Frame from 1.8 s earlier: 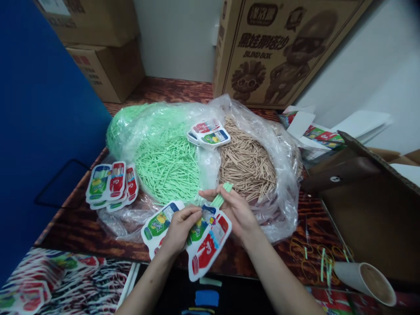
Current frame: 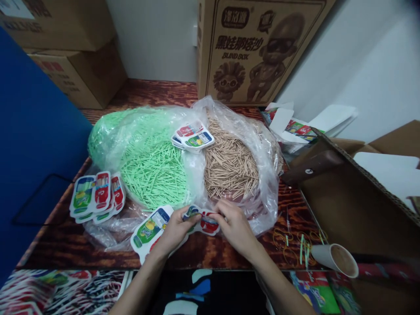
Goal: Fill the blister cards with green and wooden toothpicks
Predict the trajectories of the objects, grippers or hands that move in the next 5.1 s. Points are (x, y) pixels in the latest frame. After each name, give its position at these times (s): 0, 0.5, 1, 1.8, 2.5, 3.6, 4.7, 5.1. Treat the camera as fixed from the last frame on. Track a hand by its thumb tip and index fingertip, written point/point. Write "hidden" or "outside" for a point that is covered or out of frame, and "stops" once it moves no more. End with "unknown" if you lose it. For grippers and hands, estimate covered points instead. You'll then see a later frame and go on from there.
bunch of wooden toothpicks: hidden hidden hidden (230, 164) (235, 173) (225, 205) stops
left hand: (202, 217)/(196, 223) (204, 215)/(203, 216) (203, 217)/(202, 218) (202, 221)/(201, 223) (203, 221)/(199, 225) (205, 221)/(203, 221) stops
right hand: (212, 211)/(216, 221) (213, 198)/(214, 209) (223, 182)/(219, 182) (228, 163)/(229, 163) (234, 166)/(234, 166) (221, 205)/(217, 207) stops

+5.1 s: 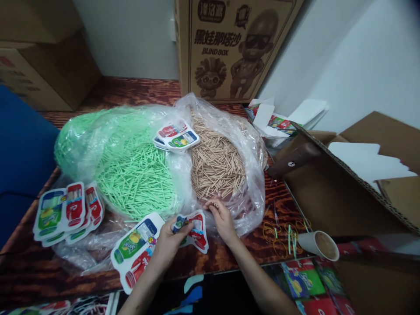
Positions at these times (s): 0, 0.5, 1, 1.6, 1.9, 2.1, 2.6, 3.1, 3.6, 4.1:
bottle-shaped green and red card pack: (193, 229) (195, 227) (195, 222) (194, 228) (194, 228) (193, 228) (192, 225) (189, 227) (179, 225) (159, 233)
bunch of wooden toothpicks: (213, 206) (213, 205) (218, 189) (215, 177) (213, 166) (213, 164) (208, 189) (200, 203) hidden hidden
left hand: (195, 225)/(192, 226) (197, 223)/(195, 222) (200, 220)/(198, 222) (198, 223)/(194, 231) (198, 225)/(193, 232) (197, 224)/(191, 232) (197, 221)/(193, 227) (195, 221)/(194, 221) (187, 214)/(187, 220) (177, 218)/(177, 224)
right hand: (210, 205)/(206, 207) (210, 205)/(206, 207) (222, 183)/(220, 183) (216, 176)/(218, 180) (216, 168)/(210, 169) (215, 166)/(208, 165) (207, 182)/(205, 179) (197, 205)/(196, 209) (202, 213)/(196, 212) (186, 226)/(175, 219)

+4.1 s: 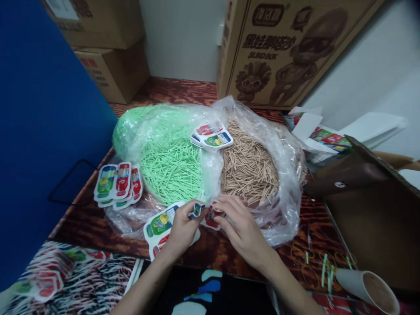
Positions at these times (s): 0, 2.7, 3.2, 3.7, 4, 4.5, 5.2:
bottle-shaped green and red card pack: (206, 215) (113, 182) stops
bunch of green toothpicks: hidden hidden hidden hidden (194, 177) (195, 189) (197, 199)

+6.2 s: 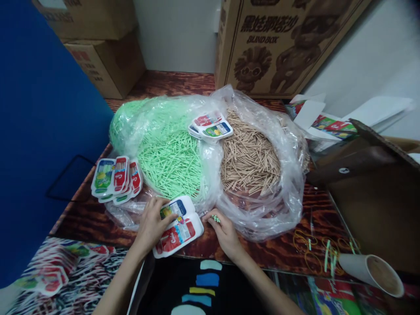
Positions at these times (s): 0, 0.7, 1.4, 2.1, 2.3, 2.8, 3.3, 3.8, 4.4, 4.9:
bottle-shaped green and red card pack: (177, 227) (170, 222) (194, 228) (211, 218) (210, 216) (215, 209) (223, 215) (227, 214) (219, 212) (219, 214)
bunch of green toothpicks: (216, 219) (215, 216) (229, 202) (208, 192) (205, 191) hidden hidden hidden hidden hidden
left hand: (175, 213)/(171, 204) (163, 204)/(161, 206) (185, 207)/(189, 210) (198, 201)/(203, 204) (200, 199)/(206, 199) (200, 199)/(203, 201) (219, 216)/(217, 222) (229, 215)/(227, 214) (219, 210)/(221, 209) (220, 213)/(220, 212)
right hand: (209, 218)/(205, 223) (208, 216)/(204, 221) (224, 198)/(222, 199) (213, 195)/(207, 181) (214, 203)/(206, 195) (226, 206)/(217, 197) (227, 209)/(232, 217) (231, 204)/(240, 219) (259, 185)/(255, 188) (251, 178)/(250, 180)

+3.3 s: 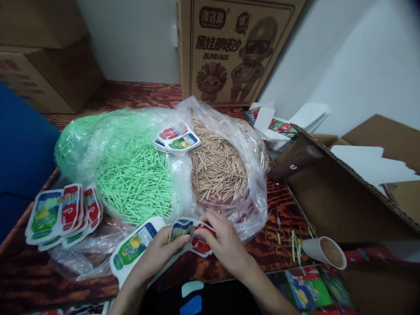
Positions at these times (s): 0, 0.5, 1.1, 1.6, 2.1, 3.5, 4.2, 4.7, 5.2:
bottle-shaped green and red card pack: (192, 235) (197, 232) (190, 231) (190, 234) (190, 235) (185, 234) (183, 233) (191, 231) (188, 234)
bunch of wooden toothpicks: hidden hidden hidden hidden (225, 181) (217, 210) (212, 212) (214, 199) (221, 191)
left hand: (190, 236)/(190, 242) (201, 231)/(201, 230) (190, 228)/(194, 226) (192, 232)/(194, 229) (191, 232)/(194, 227) (187, 231)/(188, 226) (186, 230)/(188, 226) (193, 230)/(193, 230) (190, 233)/(192, 231)
right hand: (197, 227)/(202, 234) (199, 221)/(211, 235) (230, 191)/(227, 194) (222, 186)/(222, 187) (223, 185)/(223, 188) (212, 209)/(207, 211) (206, 210)/(201, 214) (212, 195)/(210, 196) (221, 189)/(220, 192)

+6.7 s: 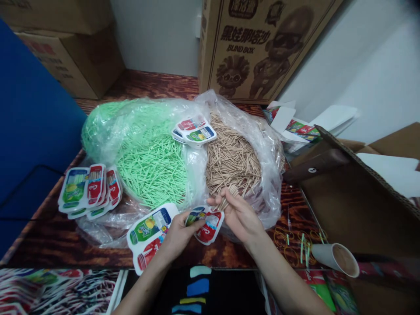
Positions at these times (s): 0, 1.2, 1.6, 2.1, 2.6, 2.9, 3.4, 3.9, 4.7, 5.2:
bottle-shaped green and red card pack: (205, 223) (69, 194) (91, 190) (89, 193) stops
bunch of green toothpicks: hidden hidden hidden hidden hidden (160, 188) (176, 174) (177, 201) (198, 221) (173, 181)
left hand: (206, 221)/(206, 219) (65, 190)/(65, 187) (88, 186)/(74, 177) (153, 223)/(152, 213) (157, 226)/(153, 213) (156, 227)/(153, 213) (149, 216)/(147, 204) (173, 176)/(180, 172) (158, 227)/(156, 213) (154, 219)/(149, 219)
right hand: (226, 190)/(223, 197) (206, 211)/(202, 212) (194, 215)/(191, 218) (162, 198)/(162, 200) (159, 199)/(161, 195) (161, 191)/(161, 190) (164, 172)/(171, 174) (161, 200)/(169, 197) (196, 223)/(191, 228) (169, 182)/(169, 188)

